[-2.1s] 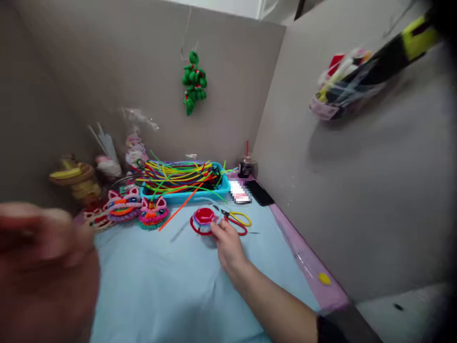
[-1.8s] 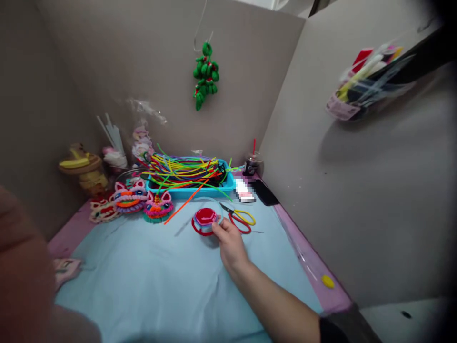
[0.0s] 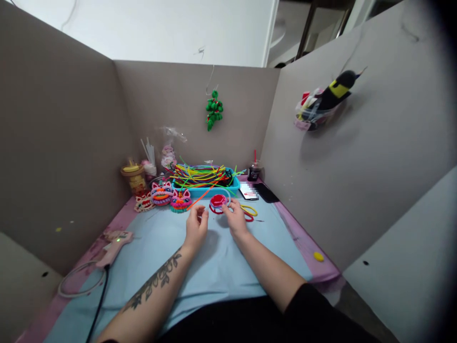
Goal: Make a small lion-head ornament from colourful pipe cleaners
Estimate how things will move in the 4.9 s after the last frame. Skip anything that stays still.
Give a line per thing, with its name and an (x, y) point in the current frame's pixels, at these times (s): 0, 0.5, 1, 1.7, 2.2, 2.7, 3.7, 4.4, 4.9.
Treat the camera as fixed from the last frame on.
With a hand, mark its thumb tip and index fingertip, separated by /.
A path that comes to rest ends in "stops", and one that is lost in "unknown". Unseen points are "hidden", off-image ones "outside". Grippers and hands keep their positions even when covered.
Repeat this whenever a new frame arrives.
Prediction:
red, pink and blue woven pipe-cleaner lion head: (218, 203) (212, 208) (210, 206) (209, 211) (210, 212) (208, 210) stops

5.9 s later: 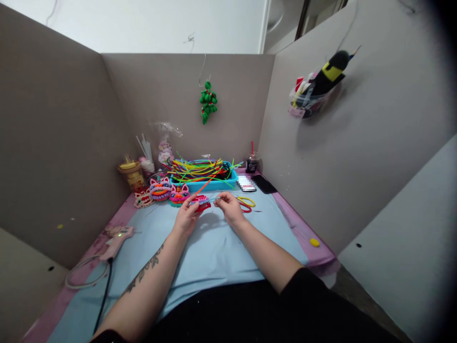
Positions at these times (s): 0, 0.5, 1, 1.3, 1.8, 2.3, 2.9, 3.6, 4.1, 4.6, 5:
right hand: (217, 199)/(219, 198) (215, 204)/(218, 203) (216, 202)/(218, 202) (211, 206)/(215, 205) (216, 203)/(214, 201) (213, 204)/(212, 203) (206, 210)/(205, 212) (213, 205)/(209, 204) stops

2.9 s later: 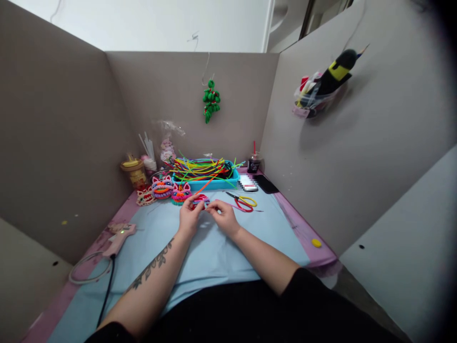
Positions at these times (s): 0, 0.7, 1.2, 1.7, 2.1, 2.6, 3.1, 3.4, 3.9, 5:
red, pink and blue woven pipe-cleaner lion head: (202, 201) (203, 202) (205, 202) (206, 202) (206, 202) (205, 202) (205, 203) (207, 203) (205, 201) (212, 197)
right hand: (208, 209)/(207, 211) (215, 203)/(211, 203) (217, 202)/(213, 201) (218, 200)/(215, 203) (217, 202)/(214, 202) (213, 201)/(213, 200) (213, 203)/(213, 203) (215, 202)/(215, 202) (215, 201)/(215, 199) (218, 198)/(220, 203)

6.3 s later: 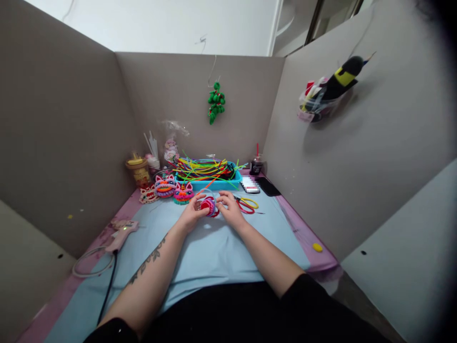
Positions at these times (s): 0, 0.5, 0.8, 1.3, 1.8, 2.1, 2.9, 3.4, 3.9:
red, pink and blue woven pipe-cleaner lion head: (209, 207) (207, 202) (210, 204) (210, 206) (211, 205) (211, 205) (214, 208) (213, 215) (216, 212)
left hand: (210, 209)/(206, 196) (211, 209)/(206, 199) (213, 212)/(211, 204) (212, 213)/(213, 208) (212, 212)/(211, 205) (211, 211)/(213, 207) (211, 213)/(207, 201) (207, 218)/(210, 201) (211, 208)/(209, 199)

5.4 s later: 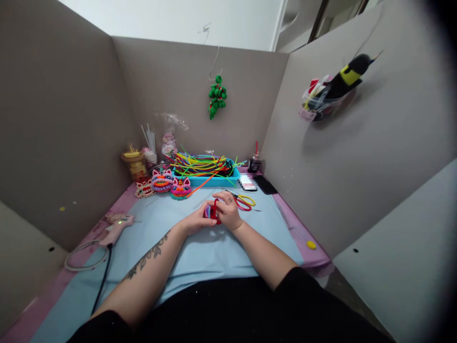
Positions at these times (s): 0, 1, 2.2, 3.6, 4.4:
red, pink and blue woven pipe-cleaner lion head: (212, 212) (211, 208) (211, 209) (207, 204) (209, 211)
left hand: (217, 222)/(217, 208) (216, 221)/(214, 201) (210, 219)/(212, 200) (209, 214)/(211, 201) (213, 221)/(214, 210)

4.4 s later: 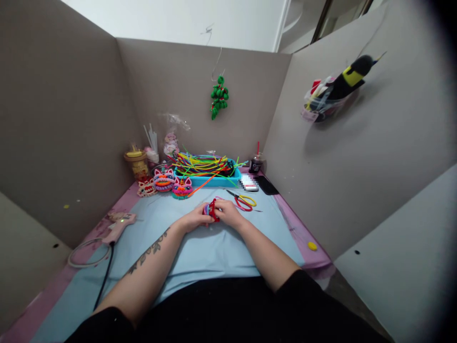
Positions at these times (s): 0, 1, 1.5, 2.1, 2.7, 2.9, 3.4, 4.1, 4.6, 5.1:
red, pink and blue woven pipe-cleaner lion head: (211, 211) (207, 205) (206, 203) (204, 203) (203, 199) (206, 199) (211, 201) (209, 204) (209, 205) (212, 208)
left hand: (214, 221)/(215, 210) (210, 213)/(206, 200) (210, 211)/(205, 200) (207, 211)/(202, 200) (212, 207)/(200, 197) (213, 209)/(203, 197) (208, 204)/(210, 200) (210, 209)/(211, 209) stops
right hand: (214, 210)/(215, 216) (213, 205)/(211, 205) (213, 205)/(212, 201) (215, 206)/(214, 208) (216, 201)/(216, 199) (210, 206)/(211, 201) (215, 203)/(217, 194) (214, 205)/(210, 204) (213, 207)/(211, 207) (216, 202)/(215, 201)

